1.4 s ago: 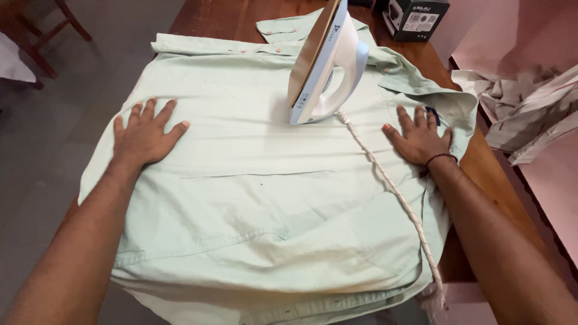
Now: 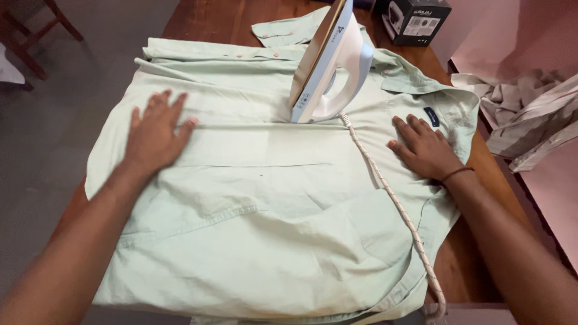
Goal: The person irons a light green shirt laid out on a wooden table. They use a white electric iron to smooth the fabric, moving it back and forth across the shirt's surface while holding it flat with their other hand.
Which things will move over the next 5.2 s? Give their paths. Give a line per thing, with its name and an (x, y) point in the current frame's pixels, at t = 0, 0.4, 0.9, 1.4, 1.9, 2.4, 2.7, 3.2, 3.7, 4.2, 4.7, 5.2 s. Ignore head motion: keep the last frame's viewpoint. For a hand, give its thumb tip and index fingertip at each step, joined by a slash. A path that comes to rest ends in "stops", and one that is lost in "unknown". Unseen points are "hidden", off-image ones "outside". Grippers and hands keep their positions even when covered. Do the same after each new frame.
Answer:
white and blue electric iron: (331, 65) (331, 65) (331, 65) (331, 65) (331, 65) (331, 65) (331, 65) (331, 65) (330, 79) (337, 128) (311, 163) (309, 143)
light green shirt: (275, 167) (274, 187) (282, 198) (276, 203) (278, 204) (281, 197) (277, 194) stops
left hand: (193, 122)/(183, 94) (232, 219)/(231, 178) (259, 237)/(266, 200) (308, 280)/(323, 252) (317, 273)/(334, 279) (259, 200)/(255, 168) (219, 218)/(207, 178) (173, 170)/(152, 148) (174, 172)/(156, 140) (172, 152)/(166, 137) (229, 141)/(234, 122) (216, 142)/(213, 119)
right hand: (391, 145)/(396, 120) (404, 201)/(391, 171) (440, 228)/(424, 209) (430, 233)/(418, 215) (445, 247)/(447, 247) (410, 178)/(406, 156) (386, 191)/(389, 159) (384, 127)/(395, 98) (350, 93)/(343, 89) (343, 112)/(346, 94) (308, 146)/(309, 132) (292, 132)/(297, 110)

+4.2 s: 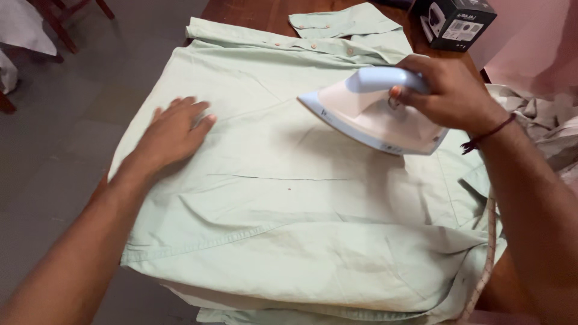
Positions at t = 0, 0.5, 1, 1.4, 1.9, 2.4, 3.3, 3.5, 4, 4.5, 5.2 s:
white and blue electric iron: (377, 113) (347, 143) (347, 123) (337, 142) (341, 110) (332, 133) (317, 134) (311, 128) (298, 122) (289, 159) (298, 146)
left hand: (210, 121)/(203, 106) (264, 116)/(270, 98) (251, 116)/(249, 93) (236, 118)/(231, 94) (235, 116)/(229, 91) (236, 114)/(231, 90) (230, 112)/(227, 89) (229, 112)/(226, 91) (226, 111)/(224, 91) (227, 112)/(224, 91) (271, 112)/(274, 94)
right hand: (391, 95)/(395, 77) (350, 127)/(352, 113) (334, 112)/(341, 90) (331, 139)/(337, 115) (326, 102)/(347, 88) (325, 140)/(335, 117) (313, 138)/(320, 115) (305, 130)/(315, 107) (289, 117)/(303, 98) (291, 164)/(297, 139) (290, 147)/(303, 124)

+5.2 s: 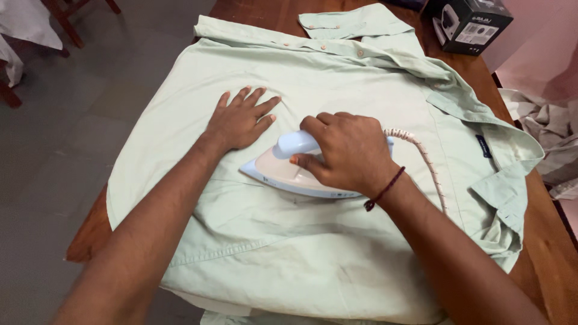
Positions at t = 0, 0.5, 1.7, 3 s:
white and blue electric iron: (305, 167) (299, 204) (313, 145) (305, 159)
left hand: (273, 120)/(277, 100) (274, 119)/(278, 99) (205, 131)/(207, 108) (195, 129)/(198, 107)
right hand: (294, 161)/(308, 137) (295, 203)/(308, 173) (292, 125)/(314, 113) (289, 143)/(306, 124)

